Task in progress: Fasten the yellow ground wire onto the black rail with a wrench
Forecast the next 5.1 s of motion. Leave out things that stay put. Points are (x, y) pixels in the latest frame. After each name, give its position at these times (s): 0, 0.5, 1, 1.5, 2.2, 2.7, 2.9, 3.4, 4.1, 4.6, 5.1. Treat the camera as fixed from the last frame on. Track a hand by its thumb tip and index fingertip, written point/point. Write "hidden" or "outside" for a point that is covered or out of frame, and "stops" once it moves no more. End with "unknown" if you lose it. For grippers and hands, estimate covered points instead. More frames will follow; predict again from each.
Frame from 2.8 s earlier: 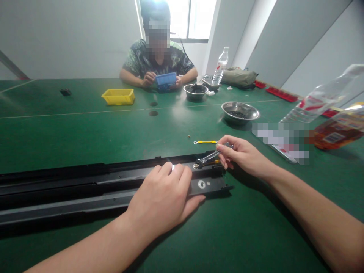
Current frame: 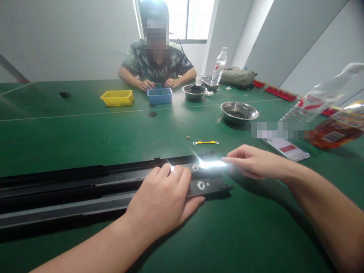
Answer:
silver wrench: (217, 164) (216, 155) (213, 159) (213, 165) (220, 159) (214, 157) (214, 157) (213, 159) (215, 166) (217, 166) (219, 153)
right hand: (220, 163)/(235, 174) (218, 149)/(229, 159) (215, 152)/(223, 161) (219, 167)/(233, 177) (221, 156)/(231, 165) (215, 150)/(225, 161) (215, 151)/(225, 160) (213, 153)/(225, 162) (219, 167)/(236, 176) (221, 166)/(238, 176) (222, 144)/(232, 158)

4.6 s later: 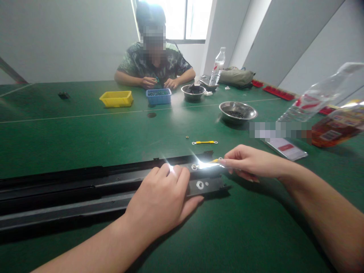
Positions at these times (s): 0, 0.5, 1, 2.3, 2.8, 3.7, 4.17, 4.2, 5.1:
silver wrench: (215, 165) (216, 153) (212, 159) (216, 159) (212, 157) (213, 165) (215, 165) (215, 165) (213, 156)
right hand: (218, 166)/(235, 175) (219, 144)/(229, 157) (213, 153)/(222, 163) (218, 157)/(227, 166) (215, 149)/(222, 160) (218, 167)/(235, 177) (219, 168)/(234, 177) (219, 168)/(234, 177) (215, 147)/(224, 159)

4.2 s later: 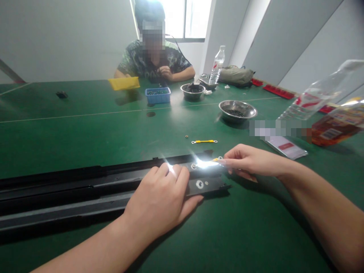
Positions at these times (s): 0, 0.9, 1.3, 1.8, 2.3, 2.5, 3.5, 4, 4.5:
silver wrench: (214, 164) (212, 155) (212, 156) (212, 161) (212, 164) (212, 164) (213, 154) (211, 162) (214, 164)
right hand: (218, 167)/(234, 176) (215, 145)/(224, 159) (214, 147)/(224, 160) (214, 161)/(228, 169) (219, 168)/(232, 175) (219, 168)/(234, 175) (216, 145)/(226, 158) (214, 164)/(228, 172) (219, 167)/(233, 176)

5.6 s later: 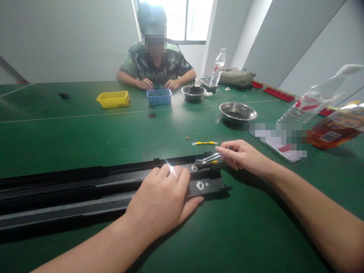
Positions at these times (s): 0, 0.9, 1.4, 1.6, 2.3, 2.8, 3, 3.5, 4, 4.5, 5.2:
silver wrench: (213, 157) (212, 159) (212, 165) (213, 165) (218, 163) (216, 155) (213, 157) (213, 165) (215, 165) (216, 156) (213, 158)
right hand: (215, 150)/(225, 161) (212, 154)/(225, 164) (217, 167)/(231, 177) (217, 167)/(232, 178) (219, 161)/(232, 172) (217, 147)/(226, 161) (215, 148)/(223, 161) (216, 167)/(232, 178) (219, 167)/(234, 179) (217, 148)/(226, 160) (213, 151)/(224, 160)

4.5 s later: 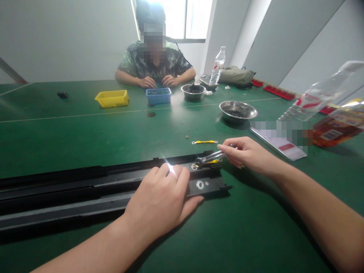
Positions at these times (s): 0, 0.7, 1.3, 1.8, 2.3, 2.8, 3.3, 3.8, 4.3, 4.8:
silver wrench: (216, 155) (213, 157) (213, 163) (214, 165) (215, 164) (216, 156) (214, 157) (213, 165) (216, 164) (217, 155)
right hand: (217, 147)/(226, 159) (213, 150)/(224, 159) (215, 161)/(228, 170) (219, 166)/(234, 176) (218, 165)/(235, 176) (218, 154)/(225, 162) (214, 152)/(222, 162) (218, 167)/(231, 176) (220, 167)/(233, 176) (217, 149)/(225, 160)

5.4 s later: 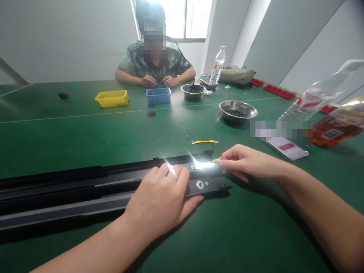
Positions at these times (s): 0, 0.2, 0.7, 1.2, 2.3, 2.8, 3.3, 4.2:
silver wrench: (212, 165) (212, 165) (214, 165) (219, 155) (211, 164) (215, 164) (216, 153) (213, 165)
right hand: (215, 167)/(229, 177) (216, 166)/(227, 177) (218, 167)/(229, 177) (217, 152)/(223, 159) (215, 167)/(228, 174) (218, 165)/(231, 174) (216, 147)/(226, 159) (215, 167)/(232, 175)

